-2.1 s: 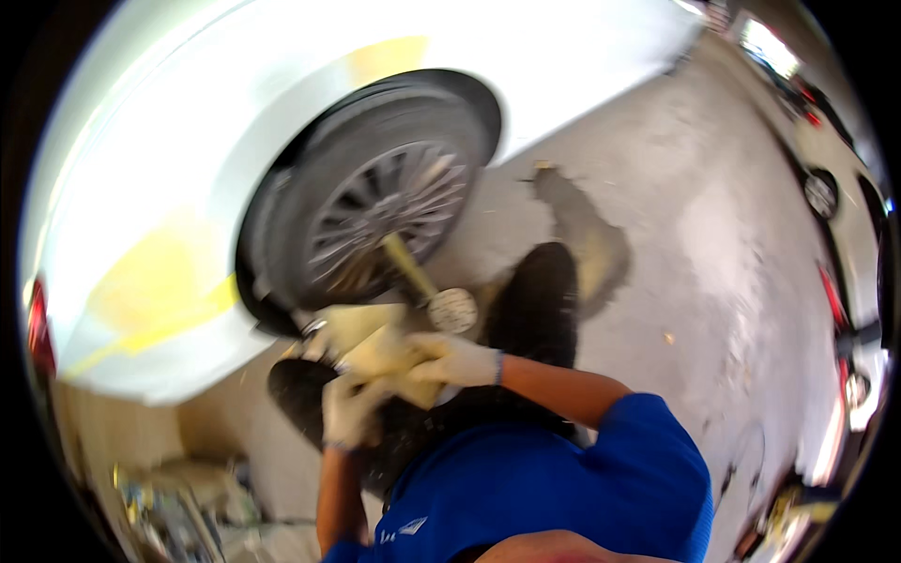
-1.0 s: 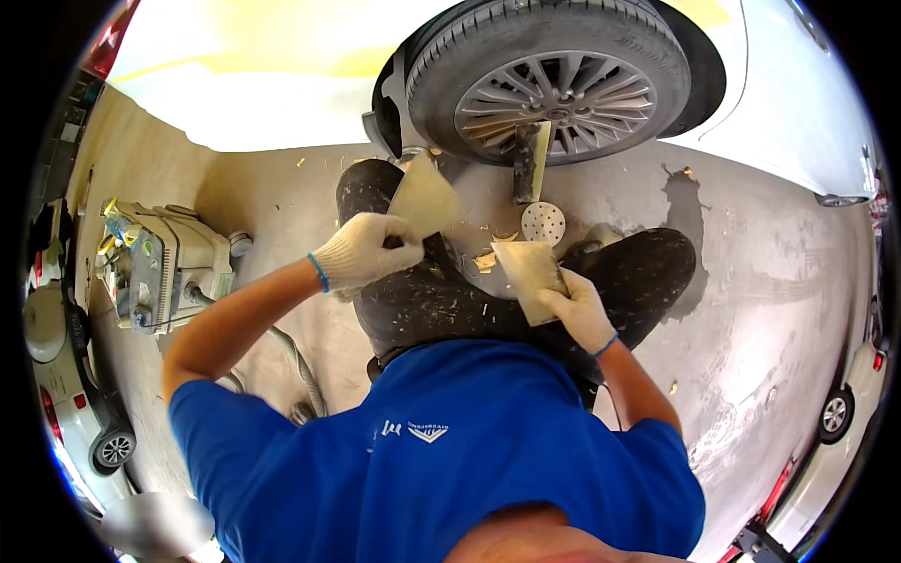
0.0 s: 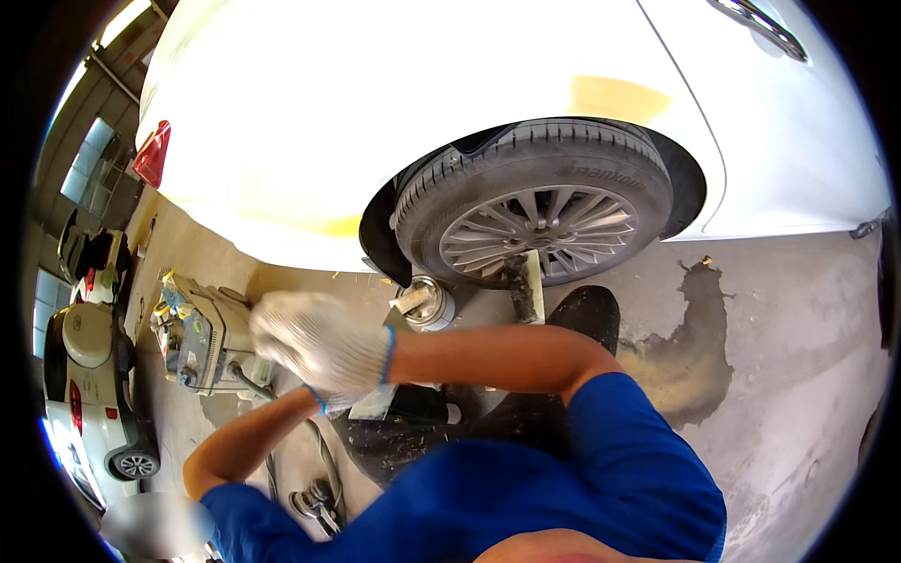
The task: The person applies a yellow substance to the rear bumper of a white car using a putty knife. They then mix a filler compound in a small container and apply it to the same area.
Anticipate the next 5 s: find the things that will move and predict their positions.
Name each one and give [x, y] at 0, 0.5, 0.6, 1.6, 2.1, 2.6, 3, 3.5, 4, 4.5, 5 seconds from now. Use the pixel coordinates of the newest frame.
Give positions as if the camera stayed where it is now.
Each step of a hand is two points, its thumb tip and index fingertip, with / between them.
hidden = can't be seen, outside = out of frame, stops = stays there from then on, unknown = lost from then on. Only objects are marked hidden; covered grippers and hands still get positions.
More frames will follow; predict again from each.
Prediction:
triangular putty knife with handle: hidden hidden hidden [315, 348] [248, 396] [351, 320] [342, 312] [325, 313] [323, 311] [333, 305] [340, 310]
wide flat metal scraper: [373, 403] [347, 436] [342, 442] [308, 408] [266, 444] [343, 363] [338, 360] [327, 361] [328, 360] [335, 354] [342, 355]
can of yellow filler: [428, 305] [428, 305] [428, 305] [428, 305] [428, 305] [428, 305] [428, 305] [428, 305] [426, 301] [443, 323] [447, 322]
round metal can lid: [427, 301] [427, 301] [427, 301] [427, 301] [427, 301] [427, 301] [427, 301] [427, 301] [424, 298] [439, 320] [441, 318]
white hardener tube: [412, 298] [412, 298] [412, 298] [412, 298] [412, 298] [410, 299] [409, 300] [429, 337] [439, 400] stops
left hand: [384, 376]/[388, 362] [354, 422]/[344, 417] [354, 426]/[344, 419] [315, 418]/[319, 406] [266, 451]/[280, 427] [351, 349]/[347, 349] [345, 333]/[338, 341] [328, 335]/[323, 341] [329, 329]/[324, 339] [337, 328]/[335, 338] [345, 330]/[342, 336]
right hand: [278, 384]/[280, 374] outside/[172, 553] [154, 557]/[146, 536] outside/[353, 553] [447, 545]/[457, 525] [476, 409]/[473, 390] [422, 320]/[420, 304] [425, 357]/[430, 342] [422, 329]/[422, 318] [439, 348]/[439, 343] [442, 350]/[439, 343]

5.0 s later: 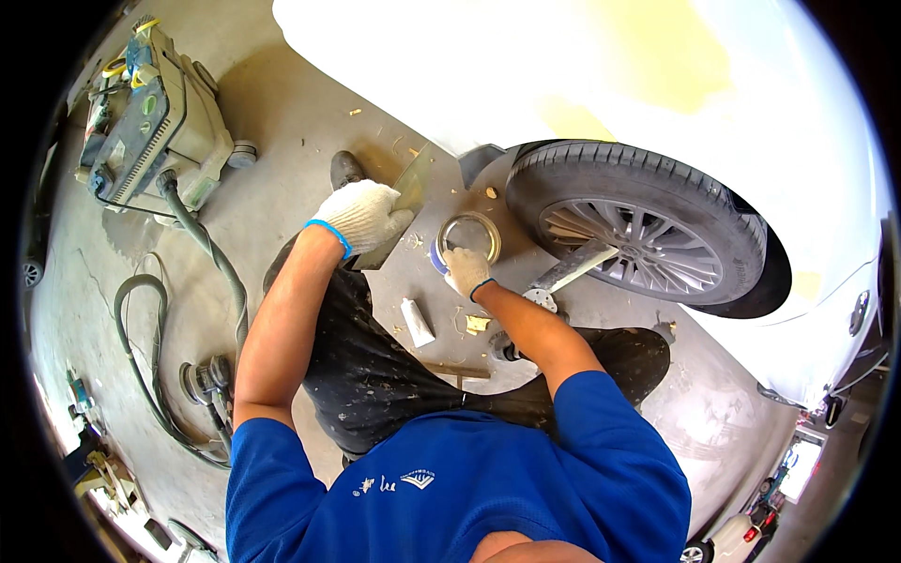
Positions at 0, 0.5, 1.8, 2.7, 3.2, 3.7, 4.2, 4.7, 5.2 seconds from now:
triangular putty knife with handle: [410, 184] [412, 186] [415, 236] [434, 237] [446, 227] [439, 236] [458, 234] [417, 195] [437, 230]
wide flat metal scraper: [377, 248] [379, 247] [386, 271] [426, 271] [423, 261] [431, 276] [458, 281] [529, 255] [489, 249]
can of yellow filler: [466, 242] [480, 256] stops
round metal can lid: [469, 238] [467, 236] [470, 245] [483, 249] [516, 300] [500, 329] stops
left hand: [406, 218]/[385, 218] [406, 220]/[385, 218] [400, 250]/[405, 209] [429, 249]/[416, 228] [435, 237]/[427, 209] [443, 252]/[466, 215] [451, 257]/[451, 200] [415, 217]/[425, 195] [458, 254]/[444, 256]
right hand: [448, 271]/[449, 262] [452, 271]/[450, 266] [451, 264]/[450, 264] [457, 265]/[454, 259] [510, 287]/[509, 287] [530, 279]/[531, 277] [472, 280]/[463, 273] [541, 257]/[533, 255] [498, 247]/[497, 245]

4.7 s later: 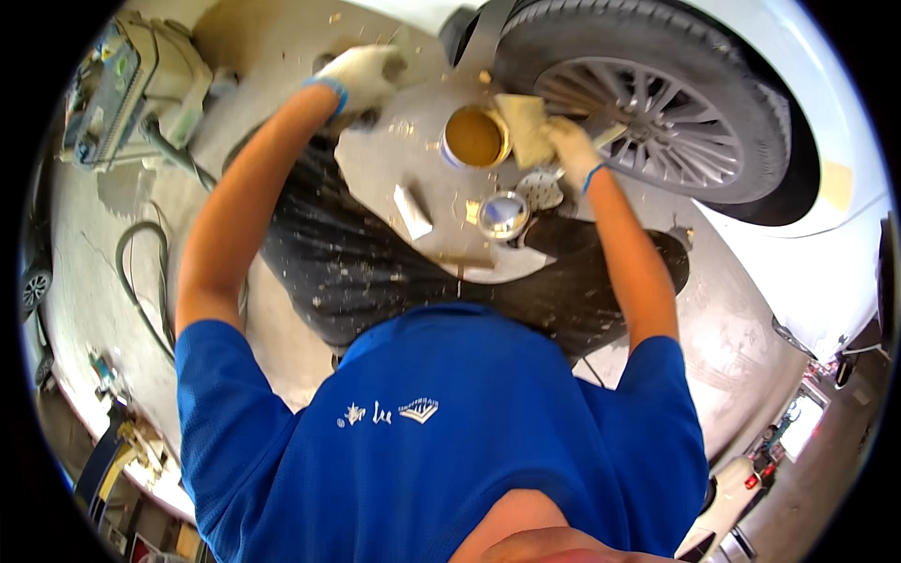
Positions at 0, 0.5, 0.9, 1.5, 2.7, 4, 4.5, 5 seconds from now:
triangular putty knife with handle: [390, 69] [427, 116] [430, 123] [429, 121] [462, 81] [439, 128] stops
wide flat metal scraper: [525, 129] [484, 130] hidden hidden [549, 86] [468, 127] hidden hidden
left hand: [389, 90]/[400, 70] [451, 137]/[438, 143] [456, 142]/[445, 144] [456, 141]/[443, 143] [465, 137]/[424, 98] [456, 149]/[443, 150] stops
right hand: [537, 131]/[530, 129] [494, 127]/[493, 126] [475, 136]/[476, 136] [474, 139]/[476, 140] [600, 154]/[595, 126] [482, 133]/[484, 134] [483, 144]/[485, 144] [480, 153]/[483, 152]

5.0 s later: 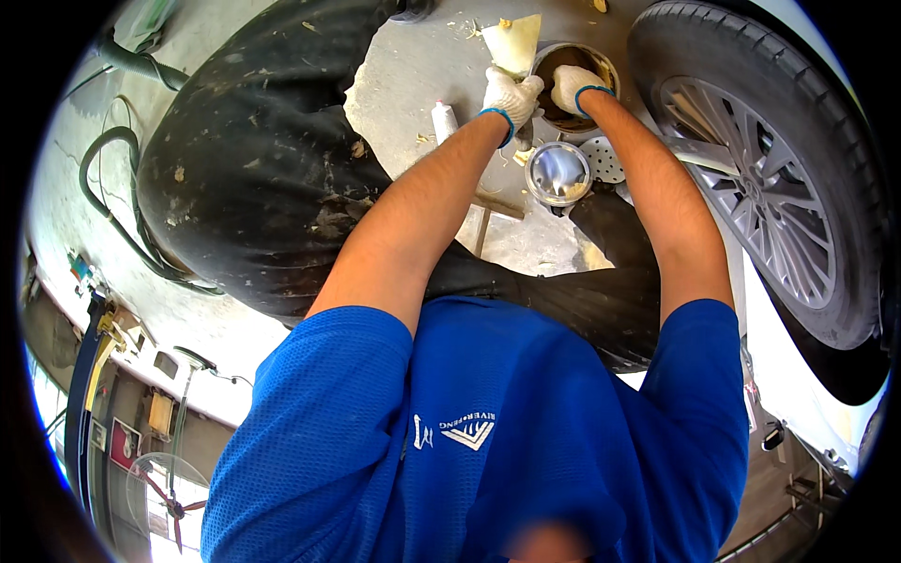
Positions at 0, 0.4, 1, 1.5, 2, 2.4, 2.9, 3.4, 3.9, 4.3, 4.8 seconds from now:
triangular putty knife with handle: [512, 46] [512, 46] [514, 45] [506, 28] [515, 22] [511, 28] [513, 32] [511, 33] [513, 32] [530, 29] [771, 280]
wide flat metal scraper: hidden hidden [582, 84] [641, 106] [628, 104] [553, 64] hidden hidden hidden [639, 114] [760, 460]
left hand: [542, 80]/[517, 78] [540, 84]/[513, 74] [540, 79]/[515, 77] [523, 67]/[499, 59] [532, 63]/[505, 49] [535, 63]/[511, 55] [540, 66]/[514, 62] [538, 66]/[514, 65] [538, 66]/[514, 66] [532, 70]/[495, 47] [702, 328]/[723, 253]
right hand: [559, 91]/[561, 88] [553, 88]/[557, 89] [588, 70]/[590, 71] [662, 117]/[663, 98] [645, 115]/[639, 95] [563, 86]/[564, 78] [554, 92]/[555, 90] [545, 86]/[549, 88] [553, 83]/[555, 86] [659, 127]/[654, 108] [743, 453]/[758, 471]

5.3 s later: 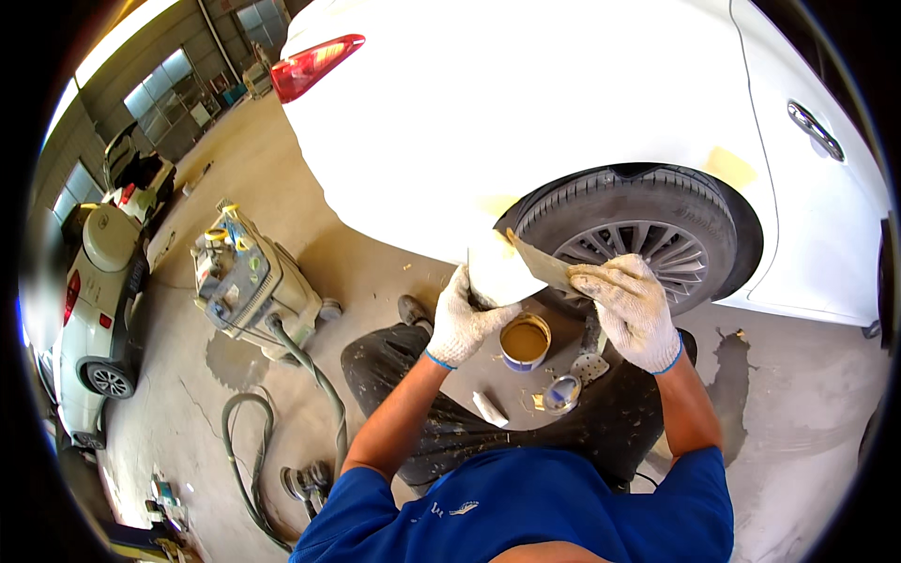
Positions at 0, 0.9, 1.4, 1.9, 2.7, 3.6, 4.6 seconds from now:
triangular putty knife with handle: [497, 274] [500, 282] [513, 293] [529, 284] [558, 274] [564, 247] [492, 253]
wide flat metal scraper: [545, 266] [567, 267] [563, 291] [573, 267] [587, 231] [606, 292] [569, 262]
left hand: [519, 305]/[496, 264] [532, 332]/[515, 260] [538, 336]/[520, 265] [543, 331]/[524, 267] [569, 338]/[556, 279] [571, 326]/[557, 286] [515, 294]/[489, 273]
right hand: [603, 301]/[583, 279] [600, 285]/[586, 256] [570, 305]/[548, 292] [540, 280]/[525, 279] [599, 242]/[566, 253] [614, 266]/[604, 257] [589, 276]/[589, 248]

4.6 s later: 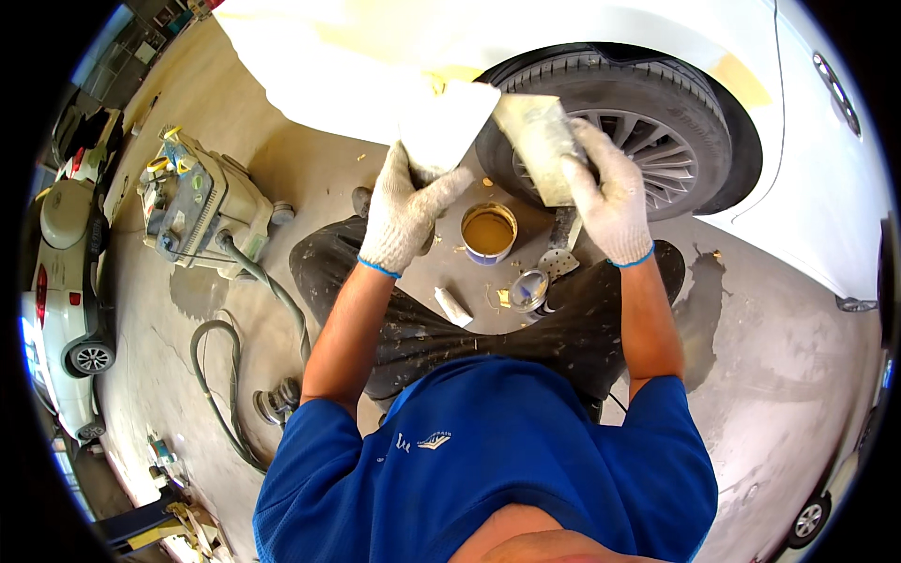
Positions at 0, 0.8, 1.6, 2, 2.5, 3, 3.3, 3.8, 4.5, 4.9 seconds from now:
triangular putty knife with handle: [443, 131] [455, 159] [458, 147] [477, 182] [427, 149] [462, 149] [425, 149] [426, 137] [475, 148] [532, 164]
wide flat metal scraper: [541, 144] [566, 120] [533, 136] [529, 132] [515, 190] [528, 174] [552, 133] [524, 150] [553, 184] [559, 115]
left hand: [471, 179]/[441, 155] [475, 201]/[449, 172] [479, 193]/[457, 158] [483, 229]/[469, 176] [471, 203]/[454, 149] [480, 191]/[454, 161] [454, 193]/[433, 174] [457, 182]/[441, 167] [476, 228]/[488, 168] [530, 224]/[514, 188]
right hand: [565, 162]/[566, 129] [593, 141]/[598, 120] [571, 153]/[572, 134] [568, 144]/[564, 110] [545, 176]/[525, 140] [555, 167]/[549, 151] [576, 149]/[583, 137] [565, 161]/[564, 139] [546, 175]/[520, 198] [562, 149]/[536, 137]

